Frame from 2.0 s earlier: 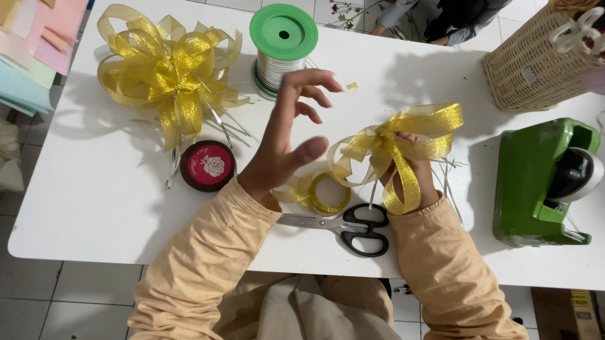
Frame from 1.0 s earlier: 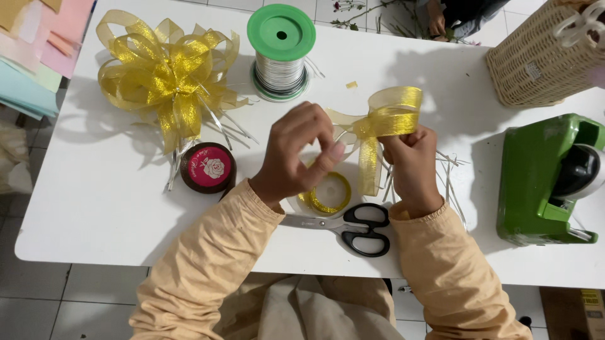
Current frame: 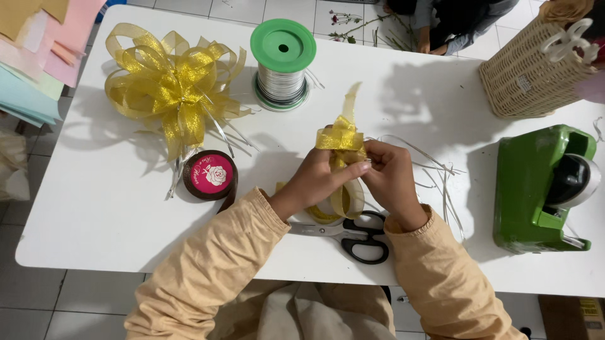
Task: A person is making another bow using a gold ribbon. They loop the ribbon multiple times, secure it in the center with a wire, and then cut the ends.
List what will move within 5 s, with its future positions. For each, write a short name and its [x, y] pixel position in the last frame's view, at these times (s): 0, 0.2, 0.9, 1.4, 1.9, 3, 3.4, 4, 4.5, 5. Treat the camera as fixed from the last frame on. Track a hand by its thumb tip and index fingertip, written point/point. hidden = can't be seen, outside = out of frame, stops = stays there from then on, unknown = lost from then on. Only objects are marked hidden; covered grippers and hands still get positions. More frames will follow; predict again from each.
gold ribbon bow with wire tie: [342, 144] [338, 138] [346, 155] [339, 159] [342, 157] [318, 176] [300, 156] [324, 159] [322, 153] [325, 149]
left hand: [369, 163]/[366, 147] [348, 149]/[339, 124] [358, 166]/[366, 149] [347, 177]/[365, 147] [354, 163]/[355, 151] [345, 186]/[351, 170] [329, 138]/[331, 141] [352, 169]/[358, 152] [339, 152]/[354, 159] [354, 163]/[355, 156]
right hand: [348, 157]/[349, 153] [350, 154]/[350, 153] [348, 158]/[352, 156] [354, 154]/[355, 151] [344, 159]/[356, 160] [378, 154]/[378, 153] [415, 113]/[409, 119] [363, 146]/[363, 151] [354, 151]/[351, 151] [364, 153]/[354, 158]

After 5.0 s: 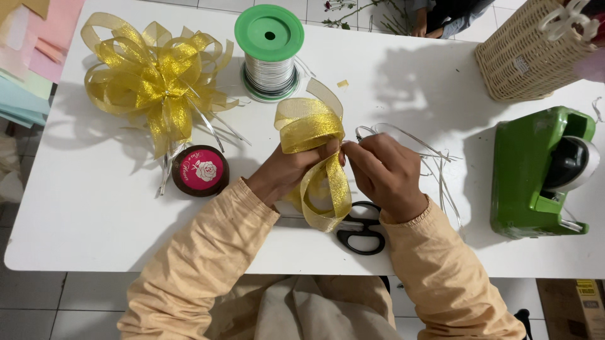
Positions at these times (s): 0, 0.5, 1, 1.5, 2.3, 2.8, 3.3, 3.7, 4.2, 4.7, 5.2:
gold ribbon bow with wire tie: [316, 140] [332, 166] [360, 197] [314, 145] [315, 145] [343, 160] [329, 152] [310, 144] [319, 147] [338, 171] [326, 153]
left hand: [346, 153]/[347, 147] [347, 171]/[345, 150] [357, 182]/[368, 167] [329, 146]/[348, 143] [325, 145]/[345, 145] [342, 146]/[341, 142] [340, 152]/[340, 135] [338, 149]/[344, 143] [346, 148]/[344, 151] [344, 164]/[348, 159] [338, 150]/[336, 134]
right hand: [355, 143]/[345, 149] [363, 155]/[356, 157] [367, 180]/[365, 188] [360, 136]/[352, 140] [353, 136]/[346, 143] [360, 150]/[359, 153] [349, 139]/[349, 131] [348, 138]/[343, 139] [350, 137]/[345, 143] [359, 157]/[357, 165] [359, 136]/[356, 137]

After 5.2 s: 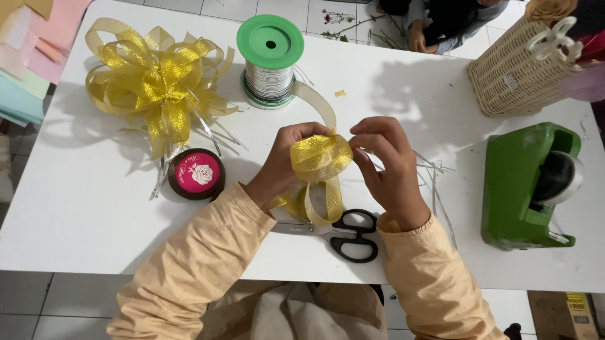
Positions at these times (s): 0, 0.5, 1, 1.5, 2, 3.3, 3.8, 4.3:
gold ribbon bow with wire tie: [321, 161] [319, 163] [316, 171] [313, 161] [319, 156] [366, 137] [343, 132] [357, 124]
left hand: [333, 158]/[332, 142] [338, 163]/[334, 148] [329, 177]/[329, 159] [331, 177]/[337, 166] [339, 168]/[337, 139] [303, 135]/[283, 71] [306, 115]/[300, 111] [304, 118]/[297, 117]
right hand: [353, 144]/[351, 146] [351, 150]/[347, 155] [348, 165]/[342, 169] [344, 163]/[338, 170] [347, 155]/[340, 160] [373, 143]/[369, 139] [361, 143]/[365, 157] [365, 133]/[356, 148]

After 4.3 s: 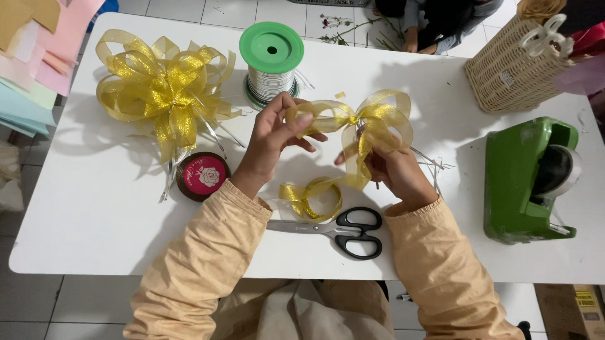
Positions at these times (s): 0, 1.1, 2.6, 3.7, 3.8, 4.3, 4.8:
gold ribbon bow with wire tie: [357, 123] [339, 145] [321, 129] [315, 113] [310, 116] [316, 120] [336, 114]
left hand: [306, 118]/[300, 118] [310, 126]/[300, 95] [310, 137]/[304, 132] [305, 118]/[298, 124] [303, 115]/[297, 126] [295, 106]/[306, 125] [299, 123]/[277, 124]
right hand: [365, 131]/[358, 147] [344, 157]/[331, 160] [337, 157]/[328, 152] [332, 157]/[321, 157] [331, 160]/[321, 162] [340, 150]/[330, 156] [360, 138]/[352, 150]

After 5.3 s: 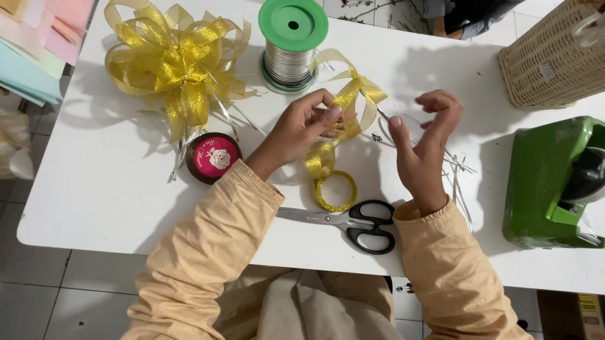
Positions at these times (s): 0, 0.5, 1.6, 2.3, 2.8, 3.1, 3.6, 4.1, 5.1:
gold ribbon bow with wire tie: [352, 90] [345, 108] [357, 133] [380, 127] [379, 125] [381, 126] [370, 127] [366, 120] [360, 124]
left hand: [340, 112]/[340, 116] [290, 71]/[295, 87] [353, 153]/[339, 121] [335, 122]/[341, 106] [337, 107]/[331, 99] [333, 138]/[341, 104] [369, 146]/[354, 130] [354, 126]/[348, 125] [347, 128]/[342, 125]
right hand: [388, 119]/[412, 101] [389, 126]/[385, 146] [356, 141]/[360, 132] [378, 134]/[379, 120] [381, 126]/[375, 122] [377, 129]/[375, 124] [365, 134]/[372, 125] [356, 136]/[359, 139] [352, 137]/[355, 140]

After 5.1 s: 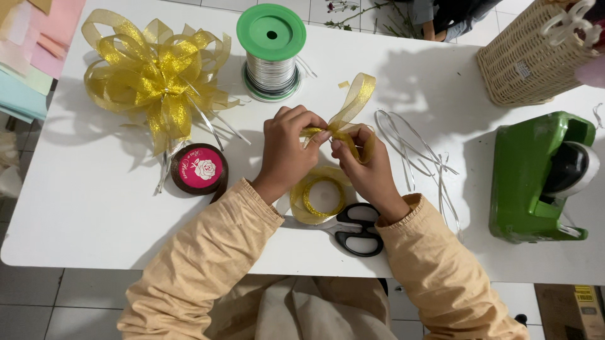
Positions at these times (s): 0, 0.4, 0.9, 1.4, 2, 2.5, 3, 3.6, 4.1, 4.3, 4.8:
gold ribbon bow with wire tie: [342, 127] [361, 120] [383, 107] [377, 113] [371, 114] [339, 135] [349, 133] [350, 128] [364, 123] [360, 124] [351, 131]
left hand: [330, 132]/[324, 129] [324, 119]/[327, 104] [325, 115]/[324, 106] [341, 149]/[338, 99] [333, 135]/[345, 121] [331, 126]/[322, 119] [332, 135]/[321, 137] [336, 136]/[344, 114] [318, 129]/[314, 134] [317, 135]/[300, 127] [319, 128]/[300, 84]
right hand: [336, 140]/[339, 143] [359, 133]/[353, 125] [389, 115]/[383, 116] [375, 128]/[362, 117] [344, 147]/[360, 129] [333, 150]/[333, 140] [330, 146]/[335, 154] [342, 141]/[335, 129] [369, 124]/[364, 110] [373, 122]/[362, 110] [362, 133]/[341, 143]

